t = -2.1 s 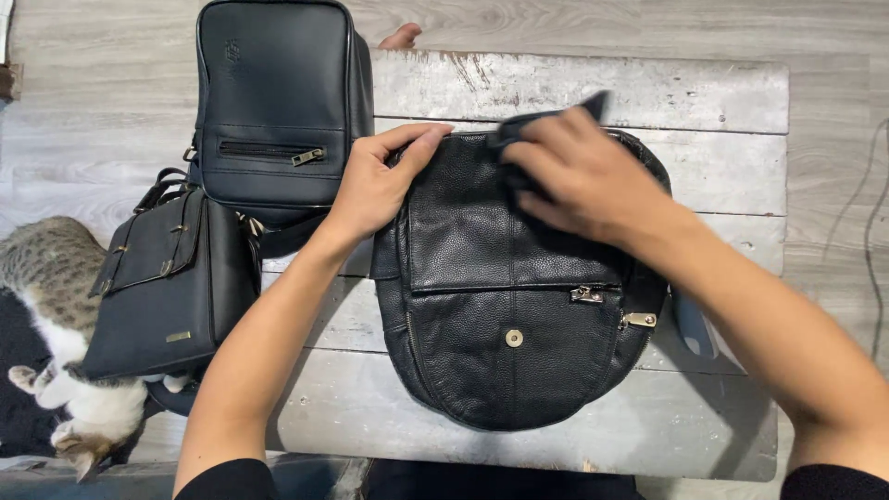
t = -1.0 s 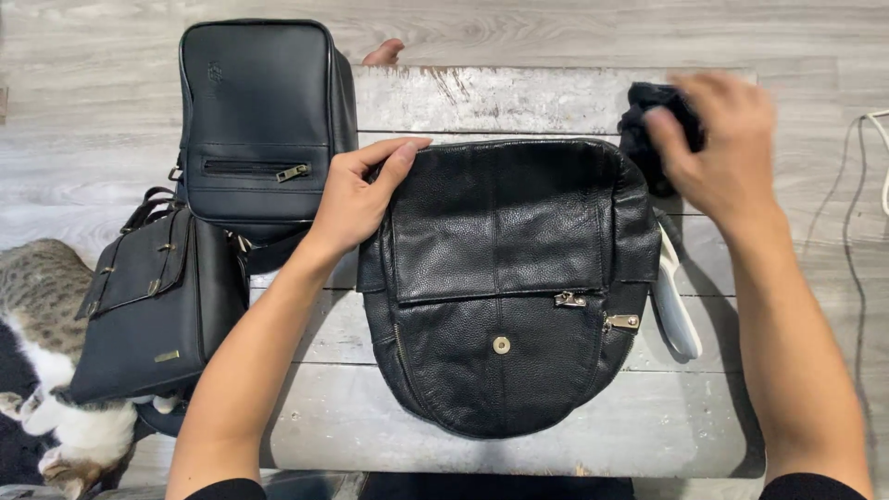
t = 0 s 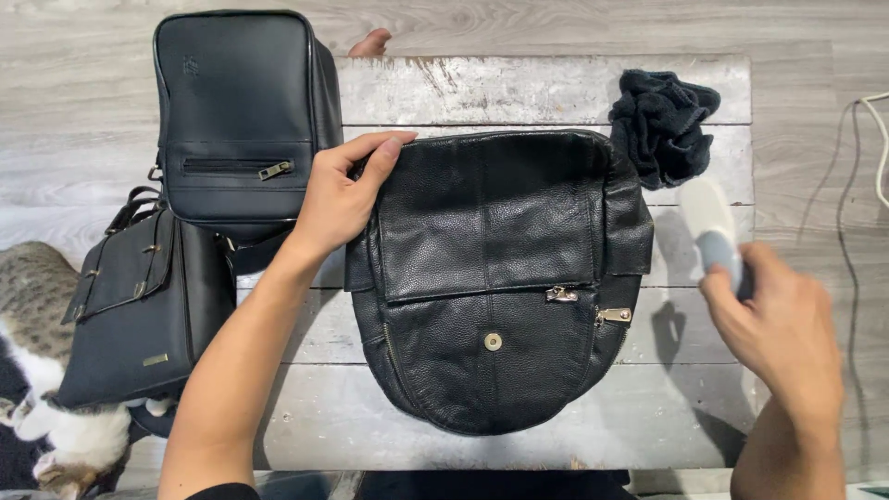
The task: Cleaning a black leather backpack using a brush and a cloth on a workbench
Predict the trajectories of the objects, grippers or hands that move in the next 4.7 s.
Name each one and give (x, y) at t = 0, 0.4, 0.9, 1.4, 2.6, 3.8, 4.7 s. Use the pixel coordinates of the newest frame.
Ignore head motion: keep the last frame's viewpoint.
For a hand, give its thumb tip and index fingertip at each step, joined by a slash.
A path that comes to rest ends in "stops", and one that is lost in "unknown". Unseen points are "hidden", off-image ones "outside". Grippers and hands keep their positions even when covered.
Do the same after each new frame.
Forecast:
black leather backpack: (495, 278) (495, 278) (489, 277) (477, 294) (475, 301) (470, 301) (470, 307)
white brush with grey handle: (715, 243) (675, 257) (664, 244) (664, 244) hidden (666, 234) (555, 229)
left hand: (397, 145)/(414, 139) (397, 146)/(413, 138) (387, 144)/(405, 138) (357, 232)/(328, 262) (447, 167)/(414, 192) (438, 173)/(449, 179) (440, 176)/(454, 187)
right hand: (713, 269)/(729, 291) (668, 285)/(681, 277) (676, 270)/(697, 256) (584, 280)/(596, 215) (567, 287)/(590, 189) (662, 259)/(697, 270) (571, 243)/(565, 231)

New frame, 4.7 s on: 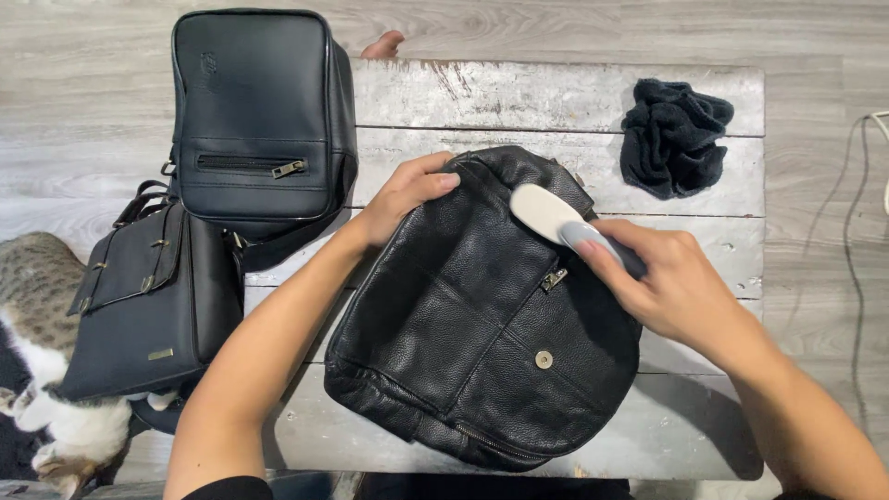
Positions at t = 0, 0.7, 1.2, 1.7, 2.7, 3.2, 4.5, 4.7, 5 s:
white brush with grey handle: (574, 233) (550, 223) (527, 204) (578, 240) (617, 208) (611, 198) (588, 208) (558, 213) (540, 213)
left hand: (458, 176)/(470, 188) (459, 173)/(470, 185) (457, 173)/(484, 170) (451, 177)/(471, 186) (453, 178)/(453, 156) (457, 173)/(469, 187) (452, 174)/(468, 189) (461, 175)/(473, 184) (450, 182)/(456, 164)
right hand: (586, 248)/(580, 235) (558, 242)/(562, 222) (533, 220)/(534, 201) (590, 254)/(583, 241) (619, 213)/(619, 232) (614, 204)/(608, 212) (595, 213)/(585, 210) (564, 225)/(560, 215) (546, 228)/(547, 213)

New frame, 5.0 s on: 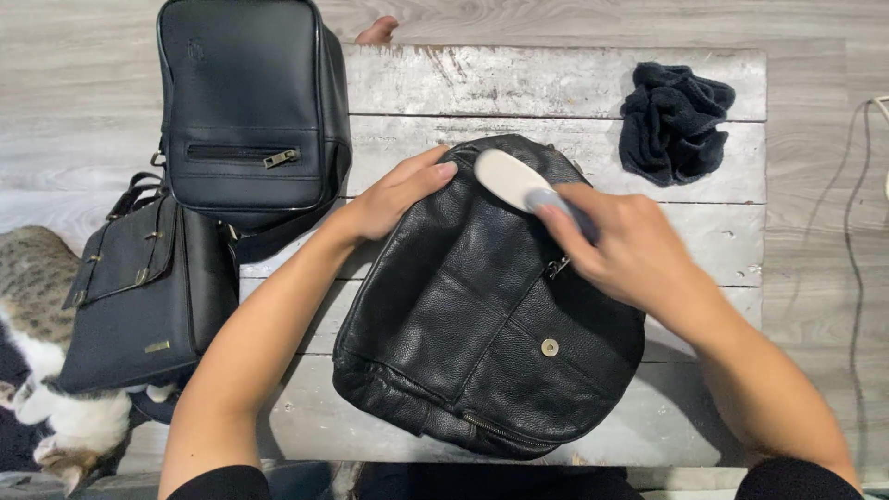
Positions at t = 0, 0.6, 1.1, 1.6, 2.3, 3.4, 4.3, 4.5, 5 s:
dark cleaning cloth: (675, 121) (675, 121) (675, 121) (675, 121) (675, 121) (675, 121) (664, 112) (672, 97) (497, 181)
white brush with grey handle: (538, 199) (509, 173) (595, 238) (578, 228) (578, 225) (663, 161) (606, 158) stops
left hand: (446, 169)/(453, 151) (454, 164)/(484, 157) (440, 167)/(450, 162) (442, 169)/(448, 155) (457, 160)/(477, 167) (452, 164)/(483, 160) (435, 191)/(462, 177) (433, 189)/(472, 167) (434, 191)/(463, 177)
right hand: (544, 215)/(545, 199) (511, 194)/(519, 177) (598, 257)/(604, 240) (586, 244)/(587, 230) (587, 242)/(592, 226) (663, 175)/(666, 182) (632, 113)/(638, 88) (657, 72)/(666, 45) (493, 203)/(478, 185)

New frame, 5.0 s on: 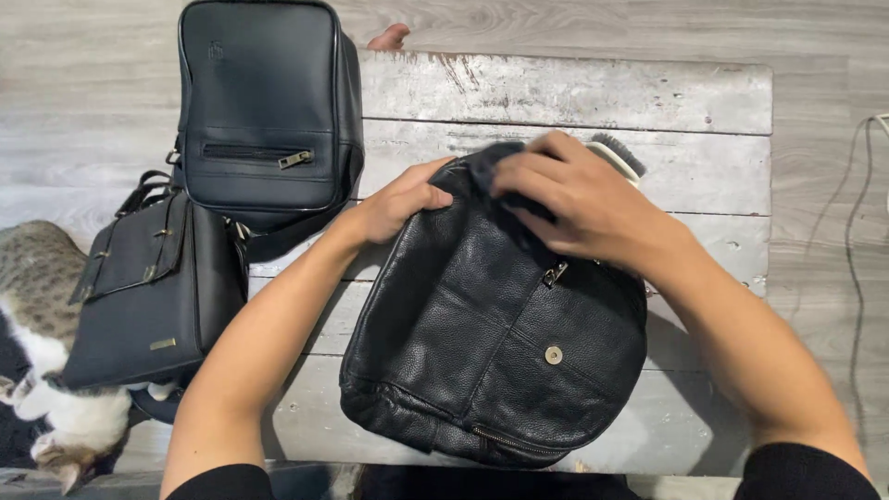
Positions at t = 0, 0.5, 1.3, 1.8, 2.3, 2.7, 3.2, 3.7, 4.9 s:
dark cleaning cloth: (517, 187) (522, 172) (518, 177) (527, 202) (517, 180) (503, 155) (516, 164) (504, 162) (679, 149)
right hand: (509, 209)/(495, 192) (492, 160)/(491, 135) (513, 200)/(515, 173) (525, 228)/(521, 202) (506, 219)/(509, 209) (485, 188)/(491, 188) (494, 204)/(507, 205) (498, 200)/(511, 201) (670, 126)/(693, 85)

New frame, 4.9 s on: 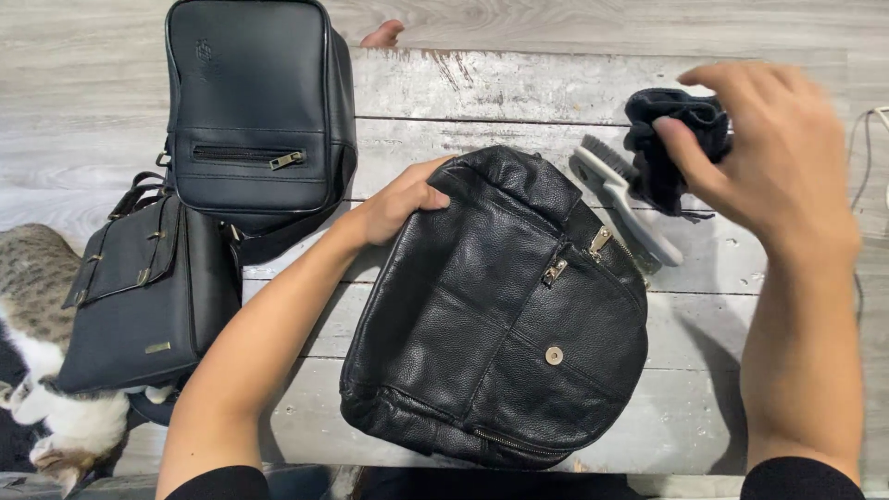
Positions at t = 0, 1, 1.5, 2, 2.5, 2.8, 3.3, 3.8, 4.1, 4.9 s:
black leather backpack: (496, 306) (503, 304) (508, 268) (509, 256) (488, 274) (493, 265) (474, 292) (469, 300) stops
white brush with grey handle: (624, 203) (656, 159) (726, 184) (719, 209) (691, 282) (703, 204) (661, 270) (657, 276) (649, 280) (533, 193)
left hand: (445, 199)/(475, 184) (398, 299)/(410, 275) (484, 136)/(528, 139) (484, 140)/(436, 66) (564, 145)/(505, 112) (601, 169)/(608, 115) (623, 327)/(627, 251) (608, 340)/(615, 255) (602, 343)/(612, 248) (604, 334)/(617, 251)
right hand: (667, 122)/(690, 79) (652, 173)/(653, 179) (653, 168)/(682, 194) (642, 208)/(690, 235) (608, 303)/(667, 312) (603, 226)/(662, 255) (598, 295)/(648, 300) (592, 307)/(645, 310) (590, 308)/(631, 312) (532, 199)/(552, 179)

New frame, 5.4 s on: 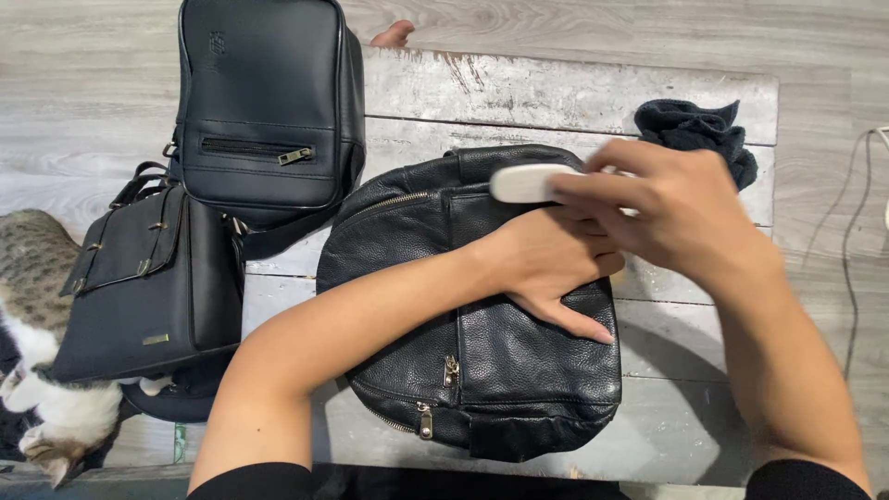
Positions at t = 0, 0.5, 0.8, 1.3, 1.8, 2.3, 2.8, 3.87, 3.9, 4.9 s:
white brush with grey handle: (563, 186) (510, 182) (619, 192) (568, 183) (517, 164) (607, 166) (582, 153) (609, 170) (594, 169) (513, 182)
right hand: (583, 192)/(554, 184) (520, 196)/(500, 181) (638, 204)/(619, 187) (581, 194)/(560, 176) (513, 170)/(505, 160) (609, 173)/(603, 160) (583, 160)/(572, 149) (611, 181)/(595, 160) (603, 181)/(584, 160) (509, 194)/(498, 186)

